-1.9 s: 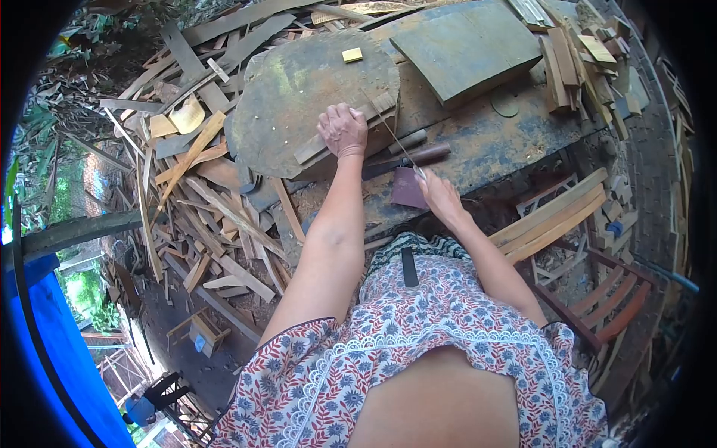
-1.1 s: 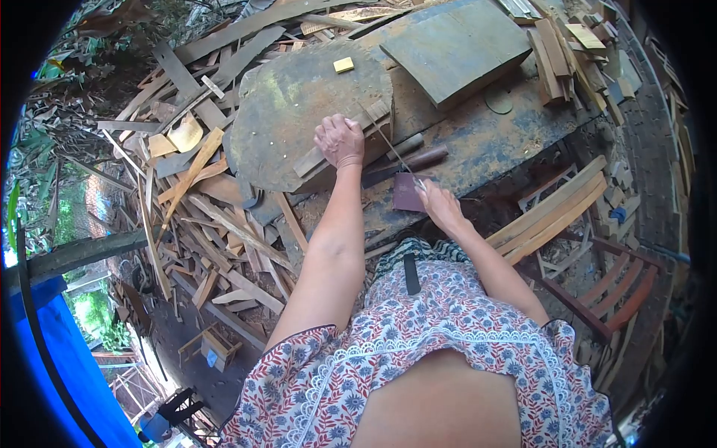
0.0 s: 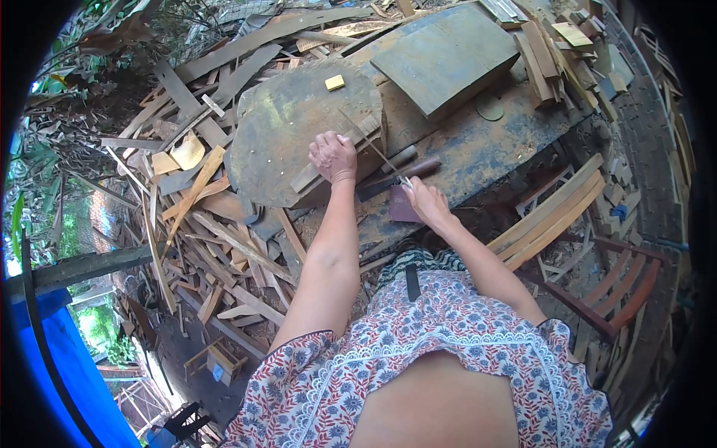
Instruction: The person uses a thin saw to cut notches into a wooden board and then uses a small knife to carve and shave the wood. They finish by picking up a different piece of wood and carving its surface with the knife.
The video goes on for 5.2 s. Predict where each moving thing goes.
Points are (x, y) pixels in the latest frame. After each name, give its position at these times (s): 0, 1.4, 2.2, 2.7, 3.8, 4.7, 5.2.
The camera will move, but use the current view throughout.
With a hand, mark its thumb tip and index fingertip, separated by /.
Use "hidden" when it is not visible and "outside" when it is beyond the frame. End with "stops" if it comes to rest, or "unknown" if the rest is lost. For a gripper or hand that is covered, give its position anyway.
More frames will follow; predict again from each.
thin hand saw: (382, 156) (392, 173) (389, 170) (388, 170) (387, 161) (385, 156) (399, 168)
right hand: (406, 190)/(415, 188) (413, 209)/(419, 207) (412, 207)/(420, 205) (411, 207)/(418, 206) (406, 192)/(413, 190) (407, 188)/(413, 186) (417, 194)/(424, 193)

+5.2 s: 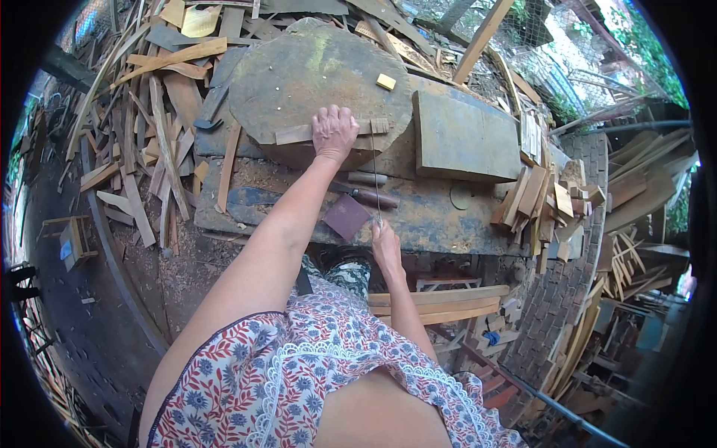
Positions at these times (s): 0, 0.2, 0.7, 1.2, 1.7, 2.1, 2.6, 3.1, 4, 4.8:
thin hand saw: (376, 188) (374, 153) (388, 230) (383, 209) (392, 175) (374, 168) (370, 172) (370, 175) (369, 170) (369, 153)
left hand: (351, 118)/(344, 116) (351, 121)/(345, 119) (349, 140)/(343, 123) (336, 150)/(339, 134) (340, 127)/(338, 122) (360, 123)/(355, 119) stops
right hand: (376, 219)/(378, 222) (375, 199)/(378, 201) (381, 273)/(384, 271) (382, 254)/(387, 245) (389, 219)/(396, 210) (375, 207)/(378, 204) (371, 215)/(375, 211) (368, 217)/(372, 218) (367, 212)/(371, 212) (368, 193)/(372, 194)

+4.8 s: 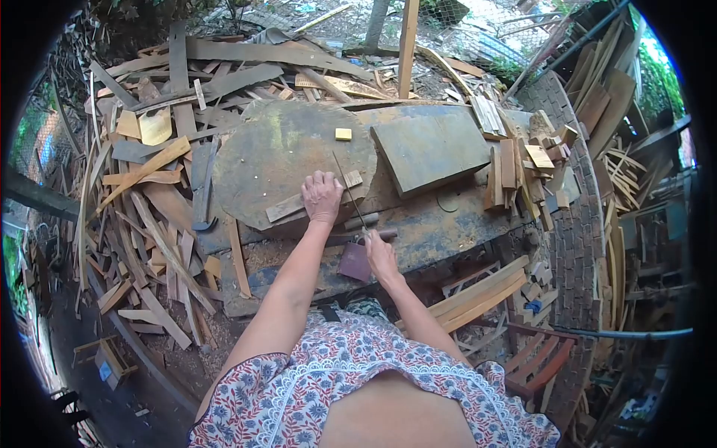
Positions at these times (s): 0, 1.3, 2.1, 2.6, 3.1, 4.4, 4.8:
thin hand saw: (354, 204) (356, 200) (351, 185) (352, 190) (355, 197) (348, 187) (355, 199)
right hand: (367, 237)/(370, 236) (370, 231)/(373, 232) (362, 214)/(366, 215) (365, 221)/(369, 221) (368, 228)/(372, 229) (361, 215)/(365, 217) (368, 231)/(372, 233)

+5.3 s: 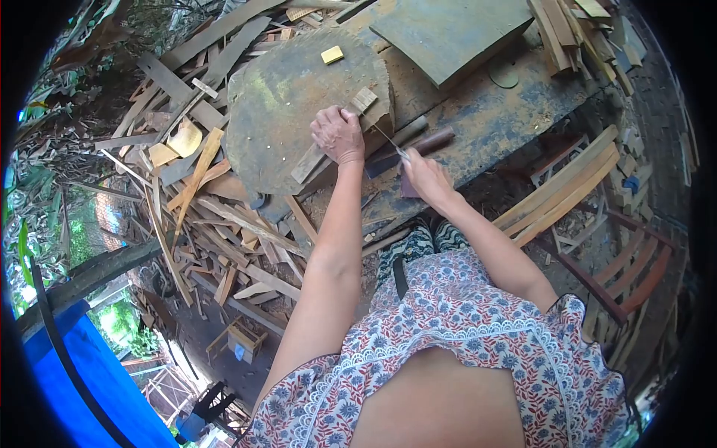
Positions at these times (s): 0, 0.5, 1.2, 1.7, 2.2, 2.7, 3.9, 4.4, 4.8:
thin hand saw: (378, 129) (375, 127) (364, 117) (366, 119) (364, 117) (361, 114) (385, 136) (378, 127) (364, 115)
right hand: (406, 160)/(413, 159) (406, 158)/(411, 157) (392, 145)/(399, 144) (397, 149)/(403, 146) (395, 148)/(401, 145) (389, 144)/(397, 140) (412, 168)/(419, 166) (405, 161)/(411, 159) (396, 150)/(404, 148)

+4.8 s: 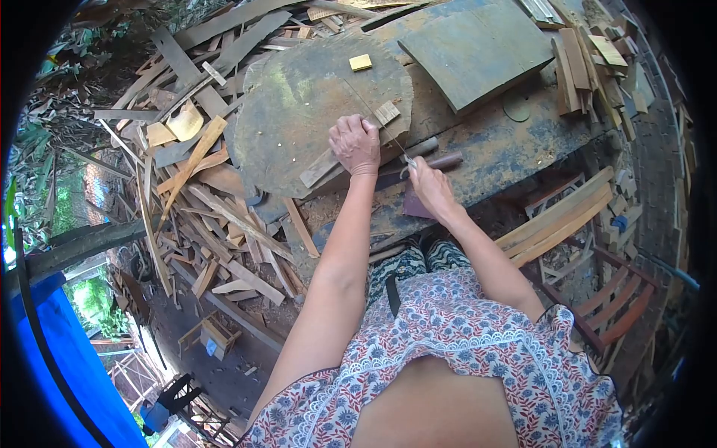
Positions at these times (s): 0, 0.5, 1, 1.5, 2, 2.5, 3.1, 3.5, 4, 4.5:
thin hand saw: (385, 129) (388, 134) (384, 127) (382, 124) (382, 126) (385, 128) (396, 143) (389, 136) (394, 143) (399, 148)
right hand: (412, 169)/(419, 168) (414, 173)/(420, 172) (411, 167)/(418, 166) (405, 161)/(413, 161) (409, 165)/(416, 164) (411, 168)/(418, 166) (415, 180)/(422, 179) (413, 174)/(420, 174) (416, 181)/(423, 180) (420, 184)/(426, 183)

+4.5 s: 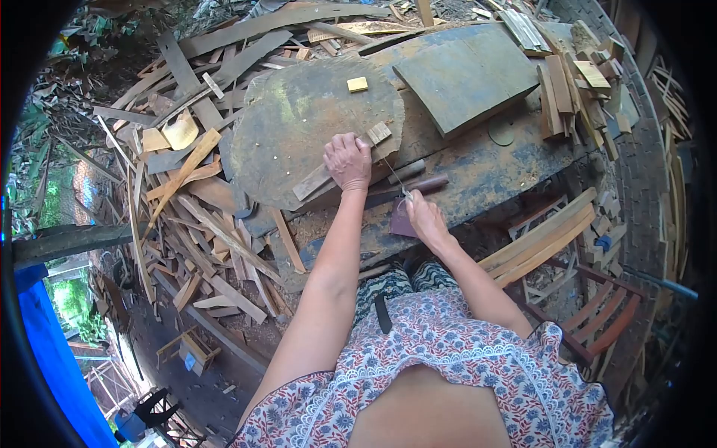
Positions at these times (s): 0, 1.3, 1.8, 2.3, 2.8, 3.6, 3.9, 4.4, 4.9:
thin hand saw: (389, 166) (376, 145) stops
right hand: (408, 200)/(414, 200) (399, 180)/(405, 181) stops

